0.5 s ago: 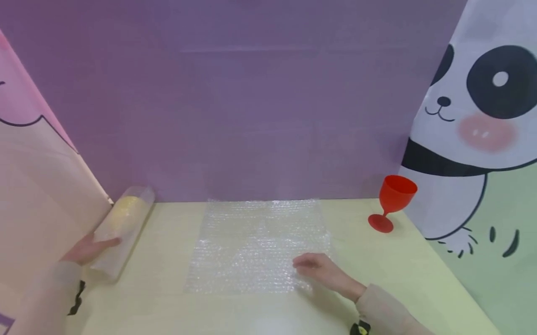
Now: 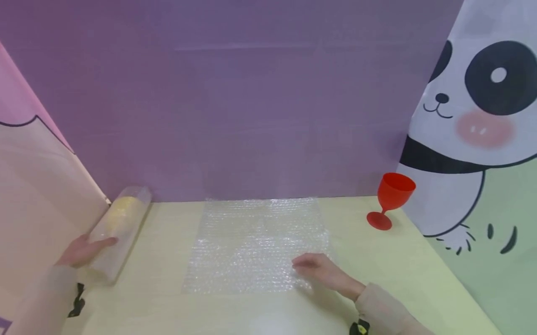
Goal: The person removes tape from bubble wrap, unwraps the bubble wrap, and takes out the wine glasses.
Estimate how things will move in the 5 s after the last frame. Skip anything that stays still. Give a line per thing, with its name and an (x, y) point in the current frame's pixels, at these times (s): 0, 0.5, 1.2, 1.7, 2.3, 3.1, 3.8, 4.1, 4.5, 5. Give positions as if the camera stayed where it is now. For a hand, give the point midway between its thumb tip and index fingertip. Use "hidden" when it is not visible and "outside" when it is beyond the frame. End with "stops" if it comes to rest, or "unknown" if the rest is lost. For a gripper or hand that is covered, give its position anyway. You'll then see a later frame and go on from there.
yellow plastic wine glass: (118, 221) (120, 222) (190, 224) (235, 236) (247, 242) (265, 252) stops
clear bubble wrap sheet: (117, 233) (120, 233) (190, 237) (233, 249) (250, 254) (267, 265) stops
left hand: (102, 235) (106, 236) (176, 243) (217, 255) (241, 261) (260, 275) (256, 269) (261, 245) (267, 241) (268, 243)
right hand: (296, 265) (297, 265) (279, 259) (249, 254) (264, 258) (283, 270) (285, 269) (285, 269) (283, 269) (285, 262)

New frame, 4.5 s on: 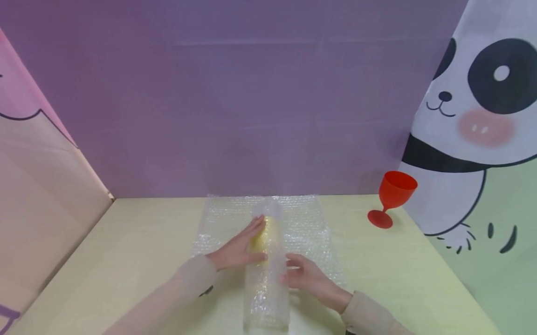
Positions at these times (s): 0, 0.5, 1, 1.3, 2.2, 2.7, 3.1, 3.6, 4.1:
right hand: (283, 265) (285, 258) (269, 246) (270, 248) stops

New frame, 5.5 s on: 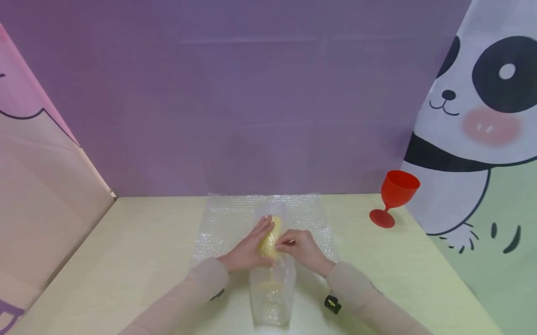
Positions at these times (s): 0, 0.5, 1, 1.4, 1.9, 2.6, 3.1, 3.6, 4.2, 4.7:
clear bubble wrap sheet: (273, 262) (273, 263) (274, 263) (272, 263) (275, 263) (280, 263) (284, 263) stops
right hand: (277, 247) (277, 244) (279, 242) (279, 241) (284, 242) (302, 244) (318, 249) (325, 251) (332, 252) (321, 244)

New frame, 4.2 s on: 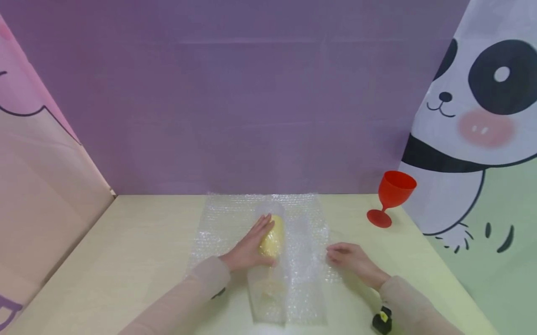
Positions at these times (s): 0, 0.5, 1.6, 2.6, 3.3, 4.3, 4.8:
yellow plastic wine glass: (271, 247) (270, 247) (265, 246) (252, 245) (244, 245) stops
clear bubble wrap sheet: (283, 262) (283, 262) (280, 262) (274, 261) (272, 261) (266, 261) (257, 262)
right hand: (330, 251) (318, 243) (307, 261) (304, 262) (301, 265) stops

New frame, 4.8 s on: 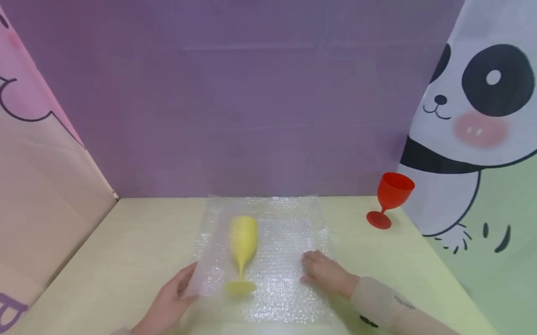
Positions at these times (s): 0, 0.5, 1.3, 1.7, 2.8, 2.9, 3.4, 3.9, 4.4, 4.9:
yellow plastic wine glass: (243, 251) (252, 251) (252, 251) (252, 251) (252, 251) (252, 251) (252, 251) (246, 252) (231, 253) (229, 252)
clear bubble wrap sheet: (259, 264) (247, 265) stops
left hand: (199, 277) (175, 278) (157, 277) (192, 272) (197, 268) stops
right hand: (303, 269) (303, 269) (303, 268) (303, 268) (305, 268) (305, 268) (290, 249) (257, 231) (230, 234) (228, 234)

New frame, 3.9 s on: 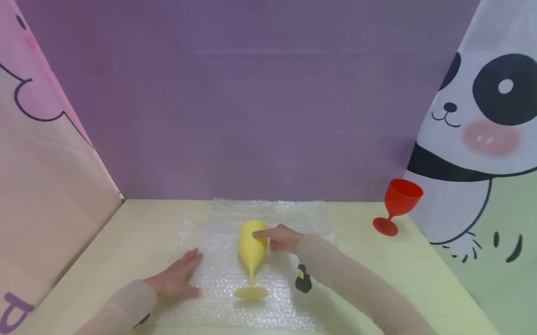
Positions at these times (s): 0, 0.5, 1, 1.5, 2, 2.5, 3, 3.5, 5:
yellow plastic wine glass: (253, 256) (237, 256) (235, 255) (240, 248) (260, 235) (296, 225) (329, 223) (354, 222) hidden
right hand: (264, 235) (237, 238) (234, 237) (238, 231) (253, 215) (294, 206) (326, 206) (354, 204) unknown

